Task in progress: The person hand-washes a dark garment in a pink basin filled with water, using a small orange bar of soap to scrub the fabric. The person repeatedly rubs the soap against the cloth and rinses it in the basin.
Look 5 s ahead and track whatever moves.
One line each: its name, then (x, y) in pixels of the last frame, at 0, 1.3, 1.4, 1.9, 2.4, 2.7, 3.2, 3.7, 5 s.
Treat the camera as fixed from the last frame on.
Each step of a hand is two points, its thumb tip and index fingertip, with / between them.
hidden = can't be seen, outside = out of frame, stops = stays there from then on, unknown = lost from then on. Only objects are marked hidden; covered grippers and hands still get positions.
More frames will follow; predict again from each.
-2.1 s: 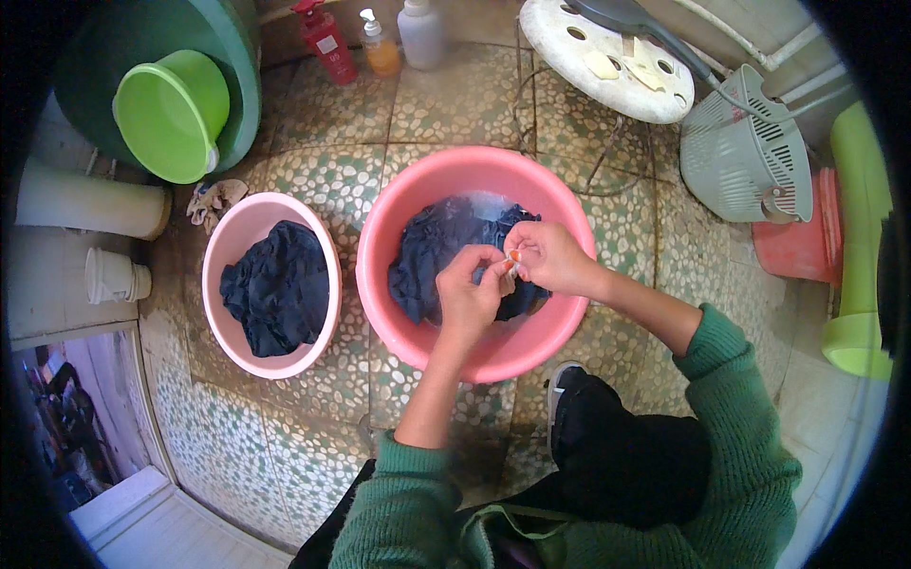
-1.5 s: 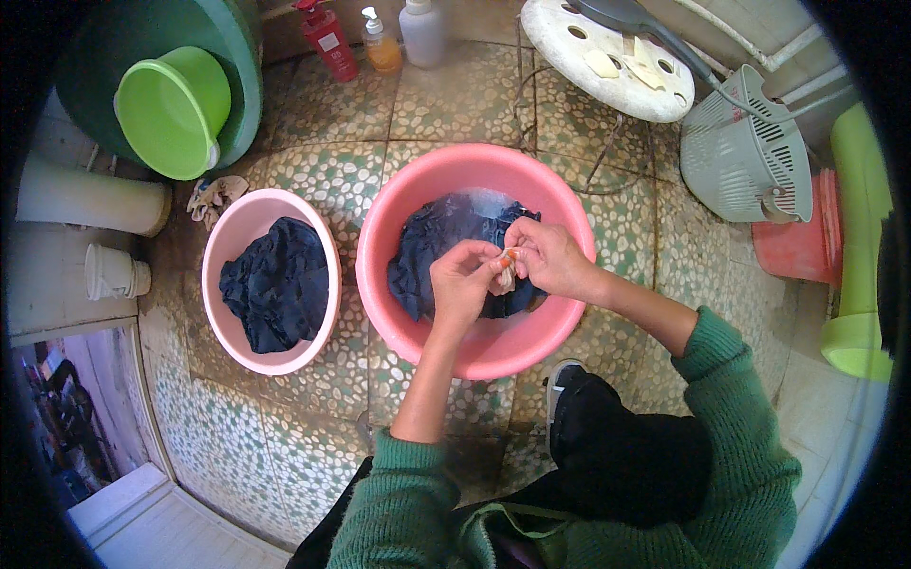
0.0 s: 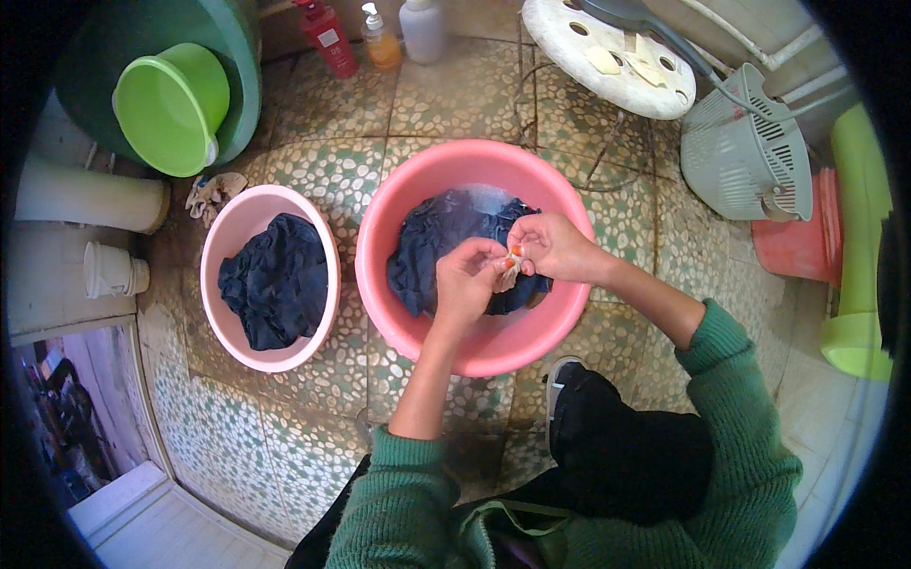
small beige nylon sock: (508, 272) (477, 237) (478, 237) (474, 233) (494, 263) (498, 263) (509, 268) (507, 271) (500, 268)
left hand: (506, 261)/(504, 253) (473, 201)/(467, 200) (474, 202)/(468, 201) (472, 213)/(471, 202) (491, 262)/(487, 250) (500, 263)/(493, 259) (498, 271)/(495, 259) (497, 271)/(493, 266) (490, 263)/(490, 263)
right hand: (519, 261)/(513, 255) (482, 208)/(486, 205) (481, 212)/(484, 209) (488, 217)/(480, 206) (505, 254)/(503, 247) (512, 258)/(505, 253) stops

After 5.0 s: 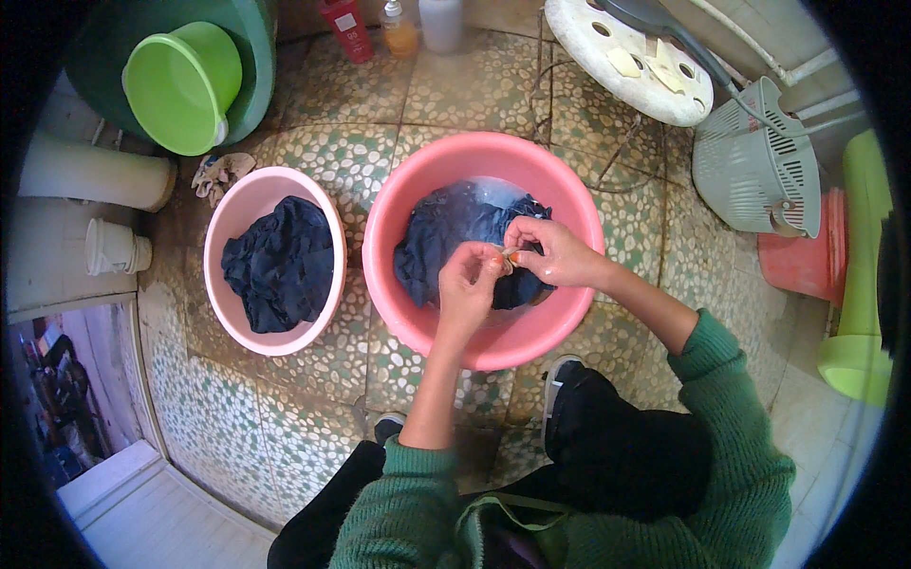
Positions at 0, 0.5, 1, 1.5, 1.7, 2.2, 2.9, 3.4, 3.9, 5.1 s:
small beige nylon sock: (508, 262) (503, 257) (496, 243) (495, 244) (496, 244) (495, 248) (495, 248) (495, 249) (498, 254) (501, 256)

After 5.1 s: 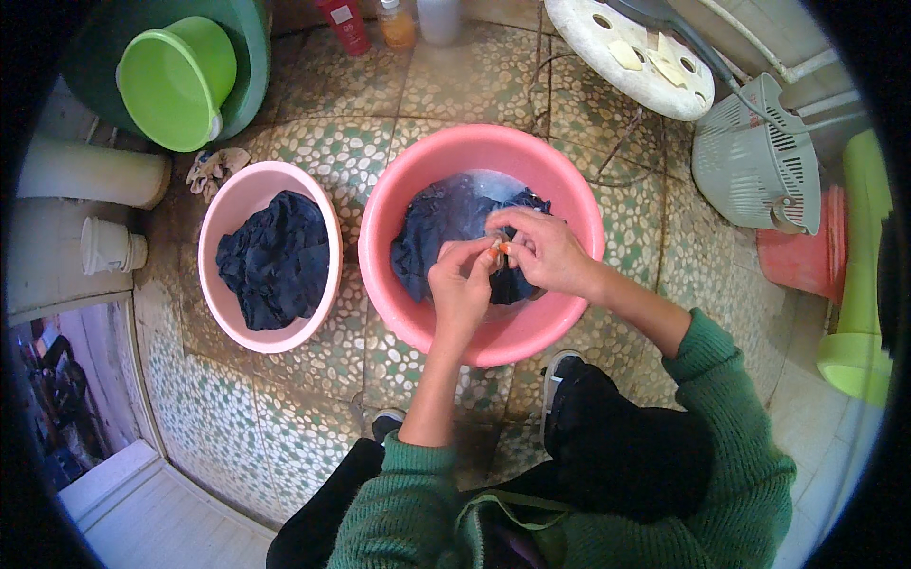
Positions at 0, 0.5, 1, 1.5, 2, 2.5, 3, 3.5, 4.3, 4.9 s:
small beige nylon sock: (498, 250) (500, 250) (486, 245) (485, 243) (491, 245) (488, 244) (492, 245) (505, 260) (509, 313) (499, 331)
left hand: (492, 252)/(491, 244) (489, 249)/(488, 245) (488, 252)/(491, 245) (487, 262)/(489, 254) (489, 260)/(490, 254) (490, 260)/(488, 256) (489, 260)/(491, 252) (509, 293)/(507, 286) (523, 406)/(526, 402) (507, 433)/(521, 415)
right hand: (507, 244)/(500, 233) (518, 242)/(515, 235) (514, 262)/(506, 253) (510, 252)/(505, 248) (504, 246)/(504, 247) (505, 251)/(505, 250) (503, 247)/(503, 252) (534, 276)/(533, 279) (756, 270)/(768, 283) (649, 450)/(642, 453)

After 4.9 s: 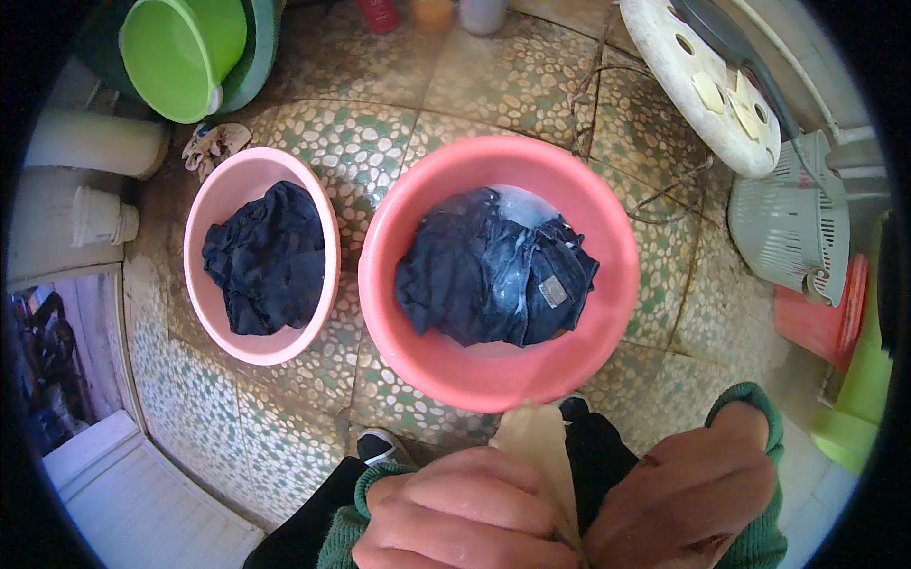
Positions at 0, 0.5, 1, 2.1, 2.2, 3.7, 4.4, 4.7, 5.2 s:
small beige nylon sock: (541, 455) (561, 450) (571, 466) (572, 492) (572, 490) (557, 506) (573, 504) (572, 501) (555, 504)
left hand: outside/(548, 561) outside outside outside outside outside outside outside outside

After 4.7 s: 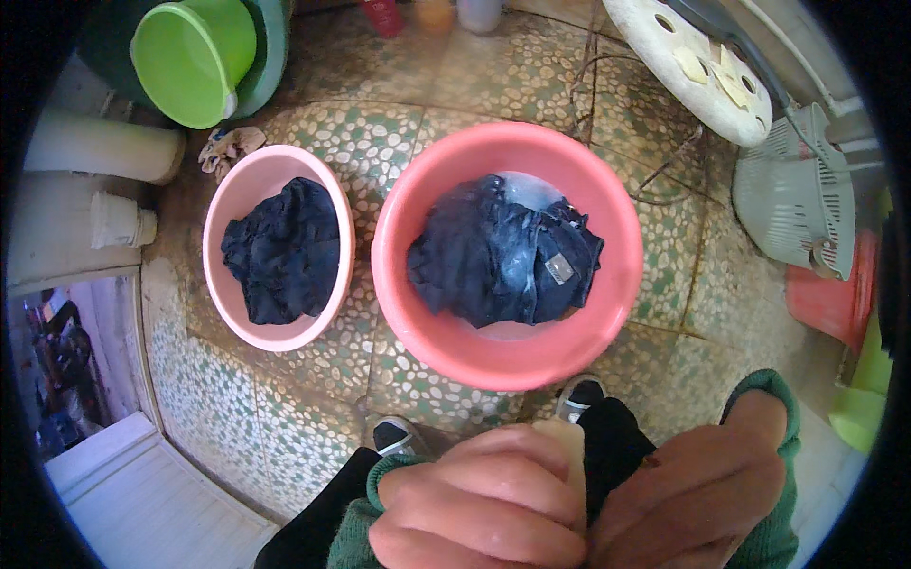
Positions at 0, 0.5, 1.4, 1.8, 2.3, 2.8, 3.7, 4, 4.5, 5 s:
small beige nylon sock: (567, 445) (552, 453) (533, 233) (518, 232) (519, 232) (529, 233) (533, 236) stops
left hand: outside/(552, 565) (545, 564)/(546, 555) (522, 259)/(523, 250) (507, 260)/(510, 256) (489, 254)/(494, 249) (521, 260)/(529, 258) (532, 260)/(532, 260) (527, 266)/(533, 263) stops
right hand: outside outside/(588, 559) (542, 253)/(540, 254) (526, 264)/(521, 262) (518, 252)/(517, 253) (540, 263)/(538, 262) (550, 266)/(543, 262) stops

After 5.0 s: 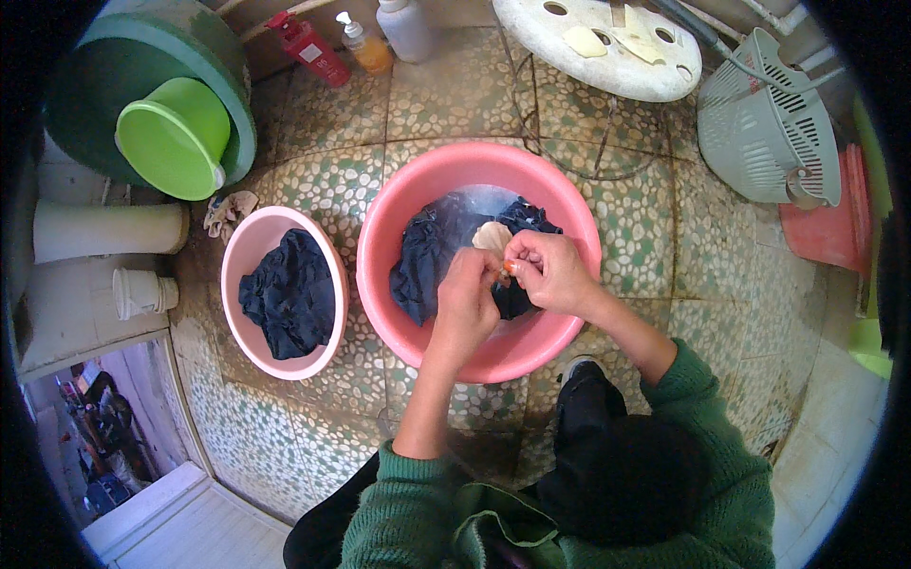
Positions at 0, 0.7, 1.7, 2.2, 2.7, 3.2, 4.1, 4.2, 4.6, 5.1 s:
small beige nylon sock: (492, 242) (493, 244) (493, 247) (494, 245) (504, 277) (499, 280) (501, 280) stops

